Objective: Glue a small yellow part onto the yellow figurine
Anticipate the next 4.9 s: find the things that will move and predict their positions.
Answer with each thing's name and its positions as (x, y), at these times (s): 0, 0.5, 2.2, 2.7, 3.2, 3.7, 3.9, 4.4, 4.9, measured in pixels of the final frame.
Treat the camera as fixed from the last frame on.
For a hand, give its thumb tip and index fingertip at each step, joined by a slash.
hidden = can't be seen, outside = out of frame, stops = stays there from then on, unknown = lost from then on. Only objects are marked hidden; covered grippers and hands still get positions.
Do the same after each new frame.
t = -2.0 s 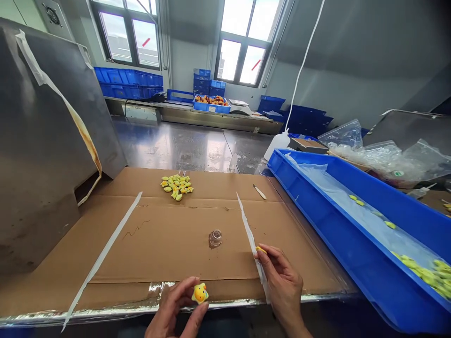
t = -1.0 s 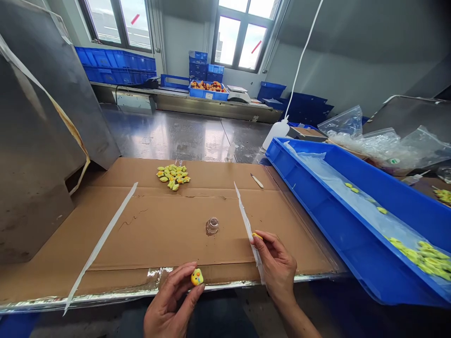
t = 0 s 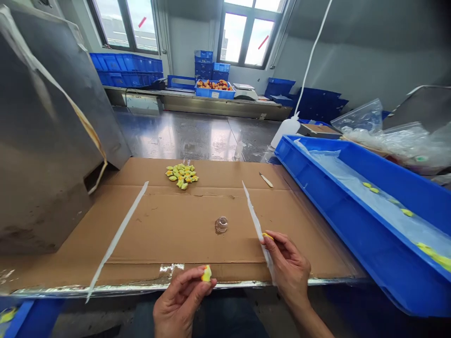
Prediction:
yellow star-shaped figurine: (206, 274) (198, 275) (200, 272) (195, 276) (199, 277) (204, 278) stops
small yellow part: (266, 235) (267, 237) (248, 241) (245, 243) (264, 244) (228, 222) (226, 220) (222, 221) (220, 223)
left hand: (211, 279)/(203, 272) (196, 271)/(196, 264) (198, 278)/(195, 264) (199, 278)/(191, 265) unknown
right hand: (267, 237)/(267, 233) (264, 239)/(268, 233) (251, 239)/(250, 236) (249, 237)/(248, 237) (267, 241)/(262, 242) (230, 218)/(226, 221) (226, 217)/(222, 220) (221, 217)/(222, 221) (220, 218)/(220, 222)

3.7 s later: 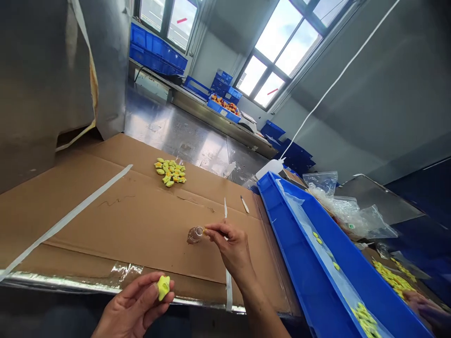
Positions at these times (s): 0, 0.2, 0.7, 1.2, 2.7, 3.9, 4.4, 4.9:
small yellow part: (206, 232) (204, 229) (199, 229) (197, 231) (197, 230) stops
right hand: (209, 229)/(204, 230) (205, 226)/(200, 228) stops

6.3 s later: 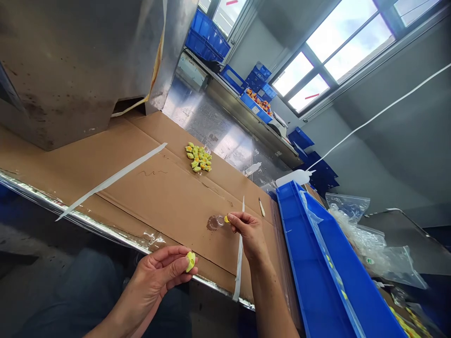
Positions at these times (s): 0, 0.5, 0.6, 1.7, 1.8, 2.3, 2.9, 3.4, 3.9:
yellow star-shaped figurine: (191, 261) (190, 261) (190, 261) (195, 267) (194, 269) (192, 272) (191, 270) (190, 270) (189, 277)
small yellow part: (227, 219) (228, 218) (227, 218) (245, 253) (227, 262) (202, 267) (200, 264) (196, 265) (195, 271)
left hand: (190, 256)/(191, 251) (190, 256)/(191, 252) (190, 256)/(191, 252) (195, 263)/(195, 254) (193, 264)/(194, 255) (195, 269)/(192, 257) (194, 267)/(192, 256) (193, 267)/(192, 258) (194, 273)/(190, 268)
right hand: (228, 214)/(228, 216) (230, 214)/(230, 216) (230, 214)/(229, 216) (247, 245)/(244, 246) (231, 253)/(230, 253) (203, 263)/(201, 266) (201, 261)/(198, 265) (199, 263)/(196, 266) (200, 269)/(195, 276)

